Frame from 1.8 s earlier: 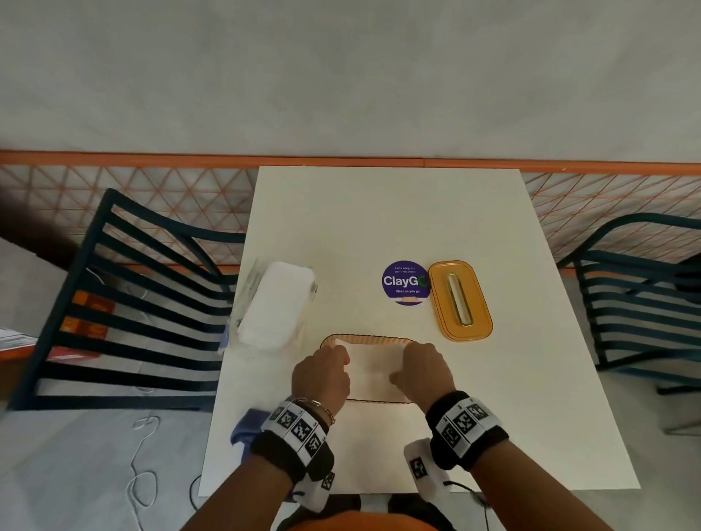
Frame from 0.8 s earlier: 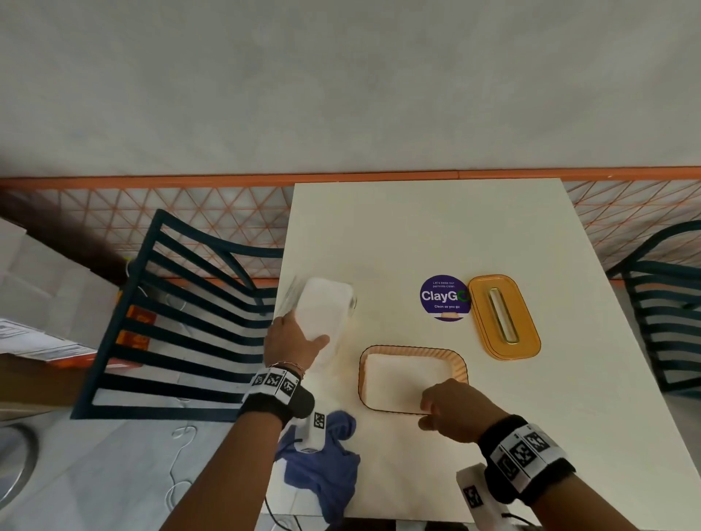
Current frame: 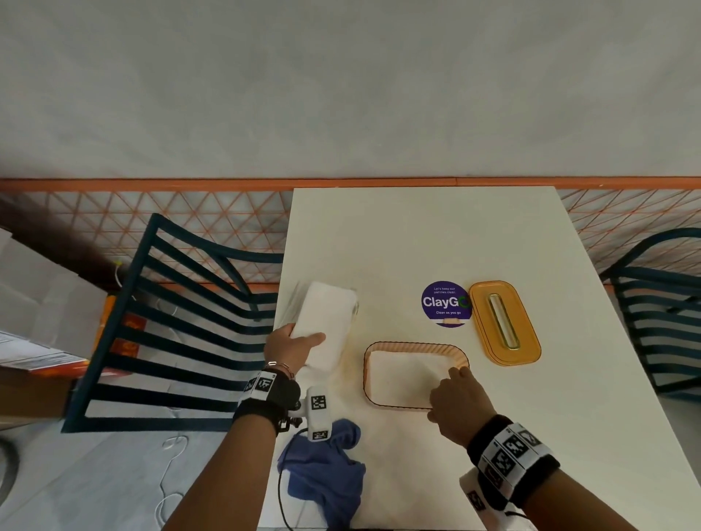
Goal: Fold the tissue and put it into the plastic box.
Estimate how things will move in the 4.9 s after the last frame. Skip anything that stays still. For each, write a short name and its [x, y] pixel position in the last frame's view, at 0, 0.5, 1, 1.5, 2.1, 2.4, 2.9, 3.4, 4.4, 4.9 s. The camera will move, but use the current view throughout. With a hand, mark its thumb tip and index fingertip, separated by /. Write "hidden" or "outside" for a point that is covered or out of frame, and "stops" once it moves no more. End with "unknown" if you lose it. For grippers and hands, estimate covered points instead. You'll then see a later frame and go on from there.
white folded tissue: [324, 323] [370, 342] [422, 367] [426, 370] [433, 371] [455, 376] [580, 438] [578, 441] [535, 418] [426, 377]
left hand: [325, 337]/[313, 335] [358, 363]/[352, 345] [408, 366]/[389, 350] [407, 373]/[387, 354] [401, 373]/[402, 355] [417, 378]/[423, 359] [536, 438]/[544, 430] [528, 451]/[539, 433] [470, 404]/[460, 386] [386, 369]/[390, 366]
right hand: [431, 410]/[446, 401] [398, 382]/[415, 302] [443, 363]/[436, 350] [436, 360]/[432, 354] [444, 367]/[439, 352] [471, 387]/[468, 370] [578, 457]/[568, 432] [577, 461]/[575, 435] [546, 418]/[532, 390] [438, 369]/[451, 368]

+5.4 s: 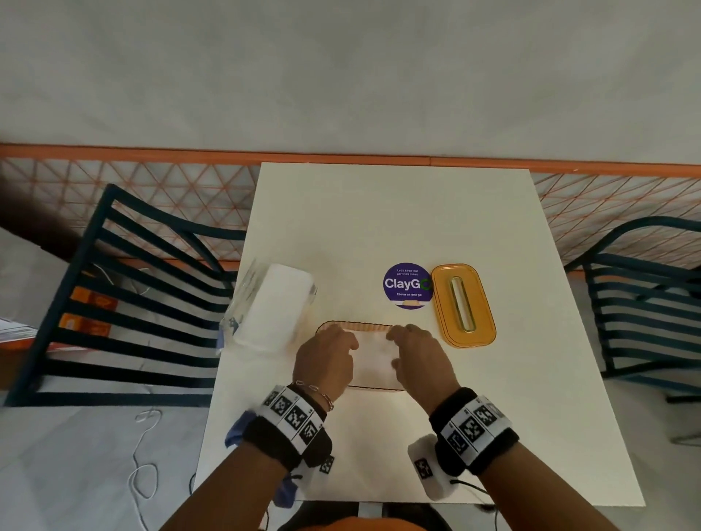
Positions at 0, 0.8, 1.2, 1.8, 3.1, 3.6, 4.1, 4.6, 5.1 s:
white folded tissue: hidden [281, 300] [280, 304] [328, 327] [368, 349] [362, 355] stops
left hand: [345, 351]/[354, 340] [289, 324]/[250, 304] [285, 322]/[250, 305] [308, 337]/[304, 320] [355, 348]/[344, 336] [344, 356]/[327, 336] [332, 366]/[349, 344] [279, 324]/[249, 306] [284, 331]/[250, 315]
right hand: [394, 355]/[390, 332] [410, 342]/[410, 336] [408, 341]/[409, 335] [366, 354]/[388, 294] [386, 359]/[387, 338] [388, 351]/[399, 341] [386, 370]/[384, 343] [414, 347]/[412, 336] [412, 347]/[411, 338]

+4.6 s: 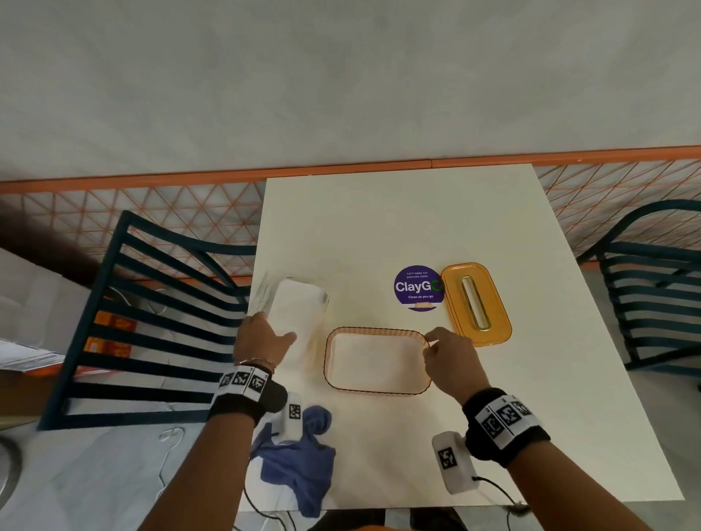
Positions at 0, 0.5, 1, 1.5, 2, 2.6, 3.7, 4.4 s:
white folded tissue: [295, 315] [295, 315] [293, 318] [294, 317] [365, 361] [380, 364] stops
white folded tissue: hidden hidden hidden hidden hidden hidden [296, 317] [310, 318]
left hand: [295, 335]/[264, 319] [300, 341]/[265, 328] [302, 330]/[278, 319] [298, 324]/[290, 323] [355, 370]/[352, 352] [348, 359]/[343, 339] [303, 338]/[264, 319] [303, 327]/[295, 319]
right hand: [429, 349]/[427, 338] [427, 349]/[426, 340] [429, 351]/[428, 341] [427, 350]/[432, 337] [391, 328]/[384, 317] [413, 360]/[417, 348] [429, 346]/[427, 333] [389, 350]/[412, 308]

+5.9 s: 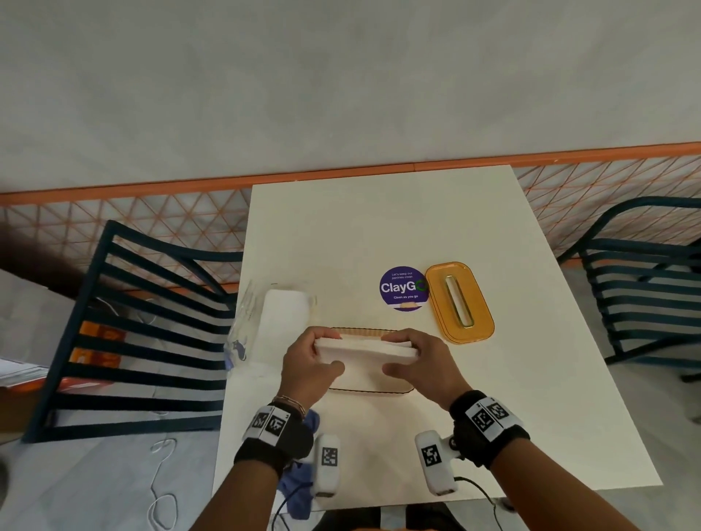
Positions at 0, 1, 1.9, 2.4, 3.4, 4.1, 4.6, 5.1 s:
white folded tissue: hidden hidden [285, 323] [284, 321] [371, 347] [377, 357] stops
left hand: [340, 370]/[340, 340] [337, 348]/[327, 319] [288, 332]/[261, 318] [286, 340]/[261, 325] [357, 364]/[357, 346] [344, 358]/[330, 327] [348, 355]/[339, 329] [354, 374]/[366, 340]
right hand: [384, 371]/[385, 342] [395, 349]/[399, 328] [408, 351]/[408, 327] [418, 345]/[415, 328] [392, 362]/[385, 342] [402, 348]/[411, 331] [399, 356]/[414, 336] [403, 373]/[388, 343]

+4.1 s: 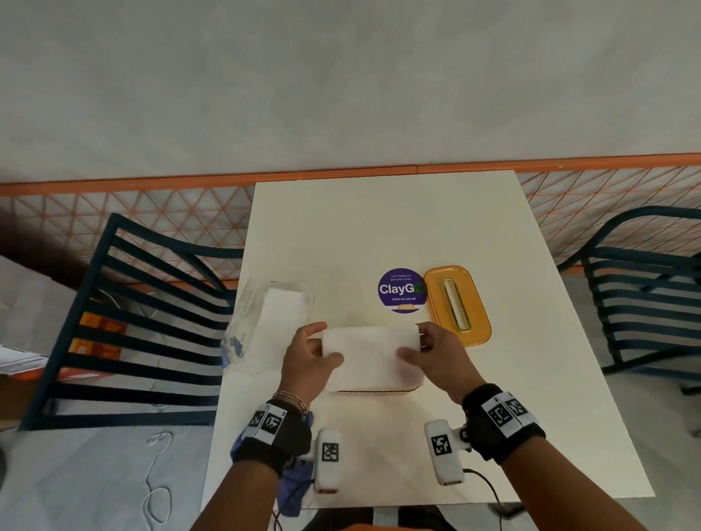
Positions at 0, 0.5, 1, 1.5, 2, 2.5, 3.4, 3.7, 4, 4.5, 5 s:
white folded tissue: hidden hidden hidden [283, 320] [282, 319] [286, 313] [374, 356] [376, 357] [371, 360] stops
left hand: [339, 357]/[326, 326] [343, 355]/[336, 328] [349, 373]/[362, 340] [285, 338]/[259, 318] [285, 346]/[250, 324] [279, 318]/[271, 312] [360, 374]/[358, 351] [351, 364]/[346, 339] [337, 352]/[332, 326] [327, 360]/[333, 361] [335, 356]/[327, 326]
right hand: [397, 350]/[407, 333] [394, 357]/[410, 338] [397, 375]/[383, 344] [410, 358]/[409, 334] [409, 359]/[409, 341] [383, 344]/[395, 310] [390, 359]/[387, 344] [400, 359]/[394, 341] [400, 356]/[402, 337] [397, 362]/[406, 346] [400, 369]/[417, 343]

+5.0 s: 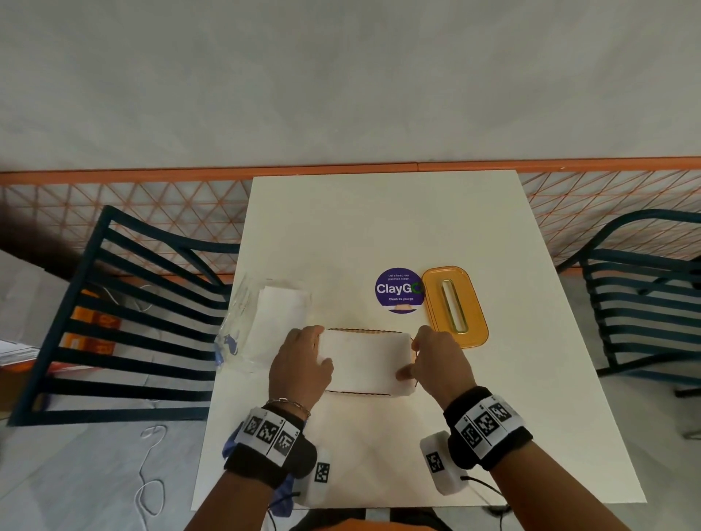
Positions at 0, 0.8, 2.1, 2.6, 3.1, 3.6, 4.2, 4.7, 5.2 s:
white folded tissue: hidden hidden [274, 319] [274, 319] [278, 318] [318, 336] [374, 353] [369, 361] [367, 360]
left hand: [329, 357]/[323, 327] [344, 372]/[355, 350] [254, 339]/[254, 337] [268, 335]/[249, 325] [264, 332]/[257, 334] [297, 339]/[296, 331] [360, 373]/[347, 341] [345, 378]/[339, 351] [334, 358]/[331, 343]
right hand: [395, 372]/[413, 345] [390, 379]/[378, 344] [333, 342]/[334, 331] [347, 347]/[349, 335] [358, 349]/[360, 334] [331, 355]/[353, 288] [385, 371]/[391, 344] [382, 367]/[375, 347] [393, 358]/[390, 342]

